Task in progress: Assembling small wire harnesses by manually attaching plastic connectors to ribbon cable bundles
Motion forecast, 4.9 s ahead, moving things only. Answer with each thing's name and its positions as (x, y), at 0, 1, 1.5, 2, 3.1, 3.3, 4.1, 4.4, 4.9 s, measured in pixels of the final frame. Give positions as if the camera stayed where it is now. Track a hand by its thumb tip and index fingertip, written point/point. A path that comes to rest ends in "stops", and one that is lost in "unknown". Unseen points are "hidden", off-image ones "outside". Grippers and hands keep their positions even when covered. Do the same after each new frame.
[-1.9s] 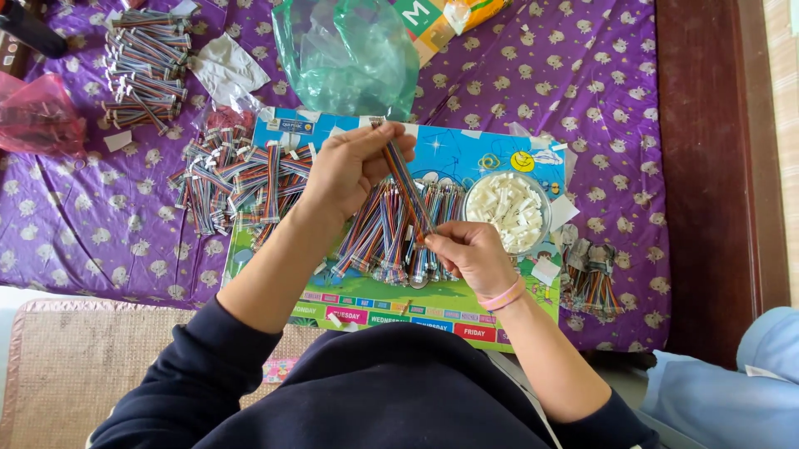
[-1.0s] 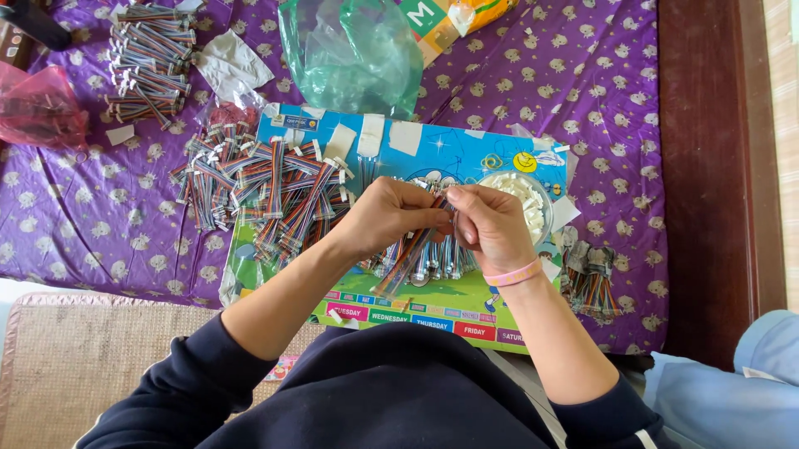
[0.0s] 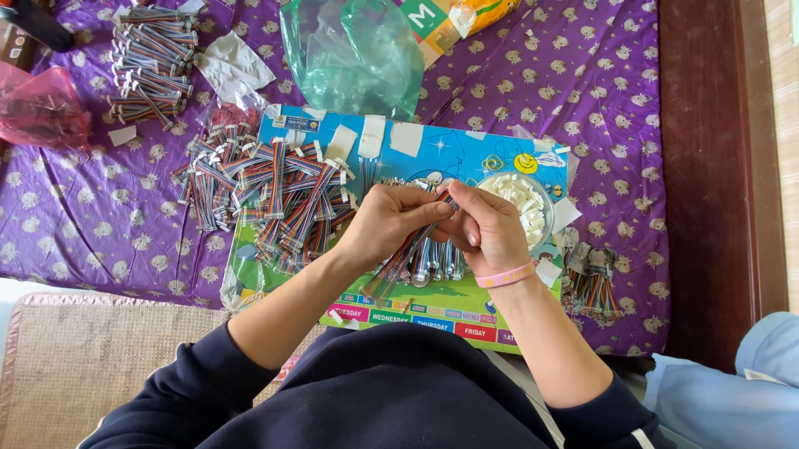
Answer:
multicolored ribbon cable: (406, 249) (392, 252) (379, 252) (376, 246) (375, 250) (375, 252) (383, 245) (387, 240) (310, 204)
small white plastic connector: hidden (440, 223) (441, 229) (444, 233) (441, 240) (439, 237) (443, 233) (445, 226) (347, 180)
left hand: (448, 207)/(452, 210) (432, 232)/(435, 240) (425, 249)/(430, 252) (425, 244)/(431, 247) (426, 251)/(430, 253) (427, 244)/(432, 251) (431, 235)/(428, 253) (428, 230)/(420, 240) (351, 196)/(346, 199)
right hand: (449, 175)/(451, 216) (448, 227)/(435, 211) (452, 232)/(441, 219) (453, 237)/(443, 221) (442, 245)/(439, 232) (439, 243)/(438, 232) (439, 240)/(439, 233) (441, 232)/(442, 224) (476, 213)/(472, 206)

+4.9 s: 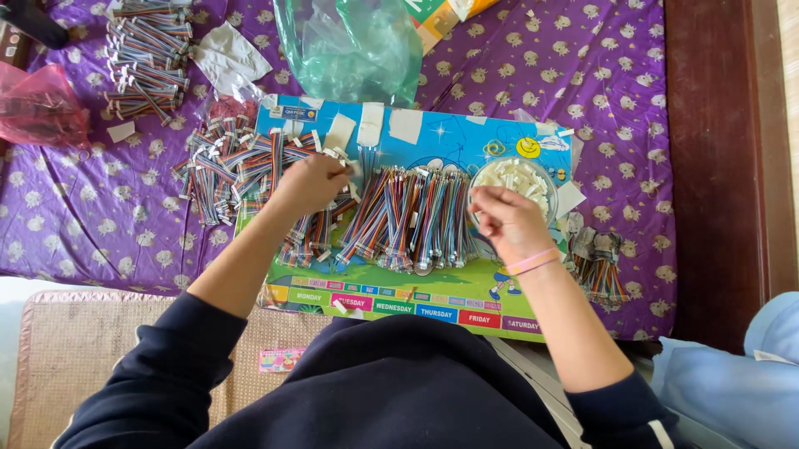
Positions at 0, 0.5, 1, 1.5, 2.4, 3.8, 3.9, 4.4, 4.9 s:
multicolored ribbon cable: hidden hidden (428, 163) (442, 164) (418, 234) (406, 244) (399, 240) (391, 249) (381, 249)
left hand: (348, 183)/(343, 186) (423, 248)/(409, 252) (441, 220)/(456, 224) (455, 216)/(457, 224) (456, 188)/(455, 202) (446, 211)/(446, 216) (436, 200)/(442, 210) (438, 232)/(442, 236) (432, 243)/(436, 247)
right hand: (475, 197)/(471, 191) (456, 227)/(451, 239) (439, 232)/(431, 232) (442, 224)/(433, 234) (467, 197)/(452, 216) (453, 184)/(454, 214) (461, 180)/(443, 182) (450, 227)/(441, 215) (455, 229)/(446, 221)

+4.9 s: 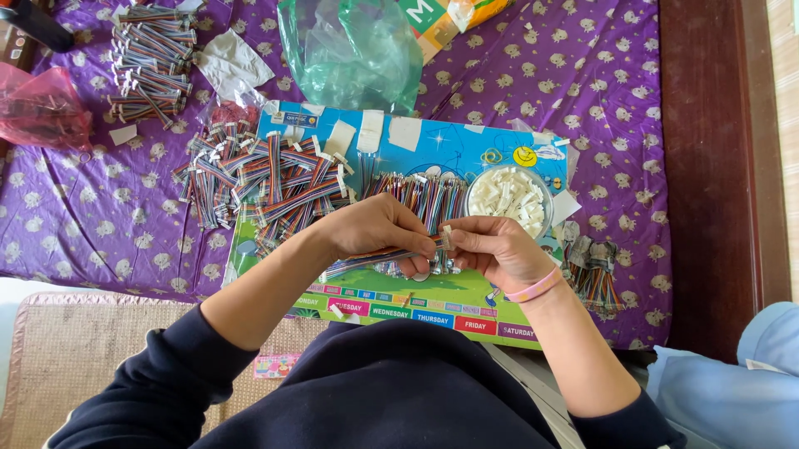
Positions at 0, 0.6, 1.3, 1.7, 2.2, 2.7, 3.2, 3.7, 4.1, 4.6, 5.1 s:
multicolored ribbon cable: (381, 256) (378, 255) (377, 253) (376, 248) (376, 247) (380, 254) (374, 257) (384, 244) (387, 234) (380, 241) (283, 189)
small white plastic connector: (447, 236) (446, 240) (446, 240) (444, 237) (444, 237) (444, 236) (439, 244) (444, 228) (446, 221) (438, 231) (367, 190)
left hand: (431, 250)/(436, 254) (432, 254)/(434, 254) (430, 254)/(430, 255) (428, 251)/(432, 252) (430, 254)/(432, 253) (433, 248)/(431, 252) (421, 251)/(427, 262) (435, 236)/(439, 252) (431, 228)/(418, 242) (425, 232)/(418, 245) (315, 182)/(313, 178)
right hand: (454, 237)/(445, 229) (457, 239)/(446, 228) (455, 240)/(446, 229) (453, 240)/(443, 232) (447, 241)/(443, 236) (444, 239)/(445, 235) (435, 251)/(435, 245) (446, 237)/(445, 231) (446, 227)/(447, 222) (442, 238)/(439, 233) (486, 206)/(513, 200)

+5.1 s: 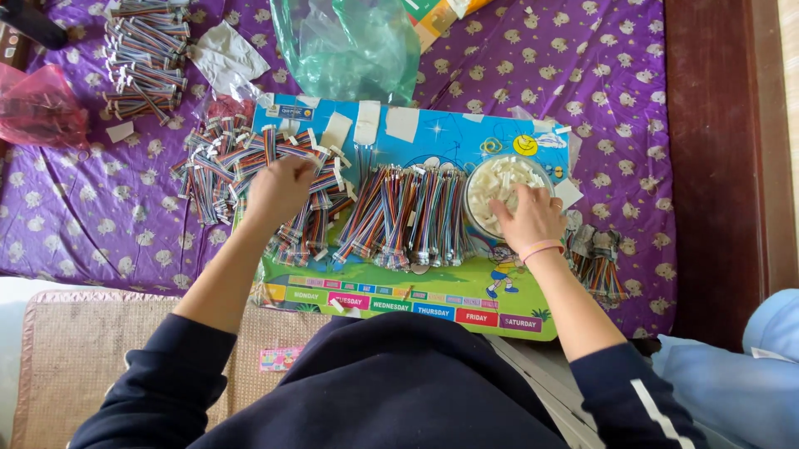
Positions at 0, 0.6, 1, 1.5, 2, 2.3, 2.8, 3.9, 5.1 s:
multicolored ribbon cable: hidden hidden (421, 200) (443, 176) (430, 150) (442, 156) (423, 166) (414, 227) (399, 241)
small white plastic connector: (367, 184) (301, 146) stops
handful of white plastic connectors: hidden (508, 196) (529, 199) hidden hidden hidden hidden hidden hidden
left hand: (315, 177)/(313, 172) (411, 236)/(400, 244) (395, 210)/(394, 225) (419, 213)/(415, 227) (434, 193)/(430, 204) (441, 209)/(442, 221) (430, 161)/(440, 166) (452, 190)/(453, 195) (443, 219)/(446, 224)
right hand: (489, 198)/(516, 192) (496, 193)/(510, 205) (532, 168)/(522, 181) (432, 212)/(436, 239) (447, 200)/(443, 234) (433, 220)/(431, 225) (427, 224)/(442, 237) (457, 166)/(452, 172) (459, 199)/(451, 188)

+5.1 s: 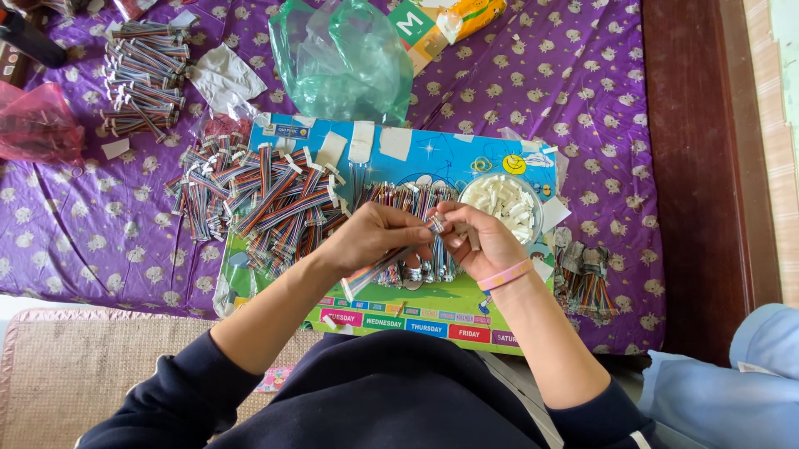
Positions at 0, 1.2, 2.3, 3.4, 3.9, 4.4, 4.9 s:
multicolored ribbon cable: (390, 258) (370, 254) (365, 265) (371, 252) (378, 241) (371, 237) (379, 230)
small white plastic connector: (439, 222) (438, 238) (432, 247) (432, 235) (435, 230) (432, 230) (442, 231)
left hand: (432, 237)/(435, 242) (420, 249)/(424, 252) (417, 256)/(421, 257) (416, 243)/(421, 258) (413, 236)/(408, 249) (416, 238)/(406, 252) (425, 237)/(424, 237)
right hand: (448, 217)/(440, 206) (447, 236)/(437, 229) (435, 247)/(429, 238) (430, 242)/(430, 236) (431, 239)/(430, 232) (429, 237)/(429, 234) (446, 228)/(439, 223)

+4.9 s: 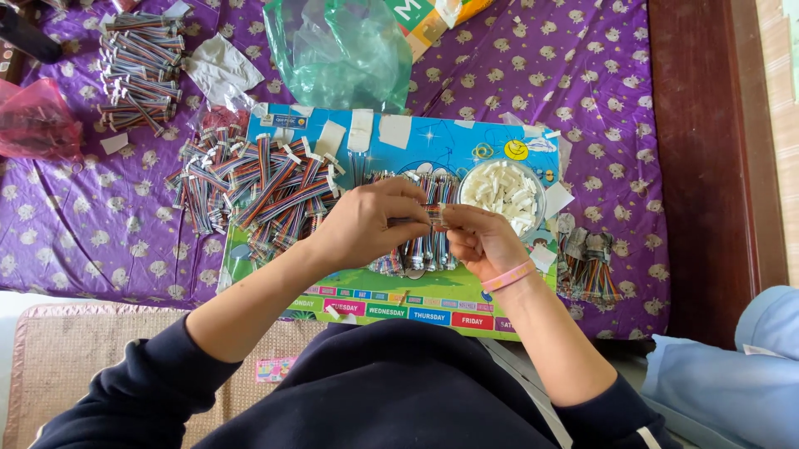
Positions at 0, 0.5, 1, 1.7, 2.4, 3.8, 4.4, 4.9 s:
multicolored ribbon cable: (378, 217) (378, 223) (377, 216) (372, 214) (277, 195) stops
multicolored ribbon cable: hidden hidden hidden hidden hidden (439, 174) (409, 175) (415, 195)
small white plastic connector: (443, 217) (445, 220) (441, 218) (436, 217) hidden (286, 150) stops
left hand: (426, 224)/(425, 224) (422, 234)/(412, 237) (420, 230)/(409, 233) (418, 227)/(410, 230) (302, 179)/(290, 181) (437, 220)/(444, 231) (419, 170)/(431, 174) (423, 141)/(432, 154)
right hand: (448, 214)/(441, 210) (450, 218)/(442, 211) (445, 218)/(439, 213) (437, 217)/(435, 214) (424, 247)/(429, 261) (437, 227)/(433, 230) (424, 235)/(426, 242) (443, 223)/(435, 231)

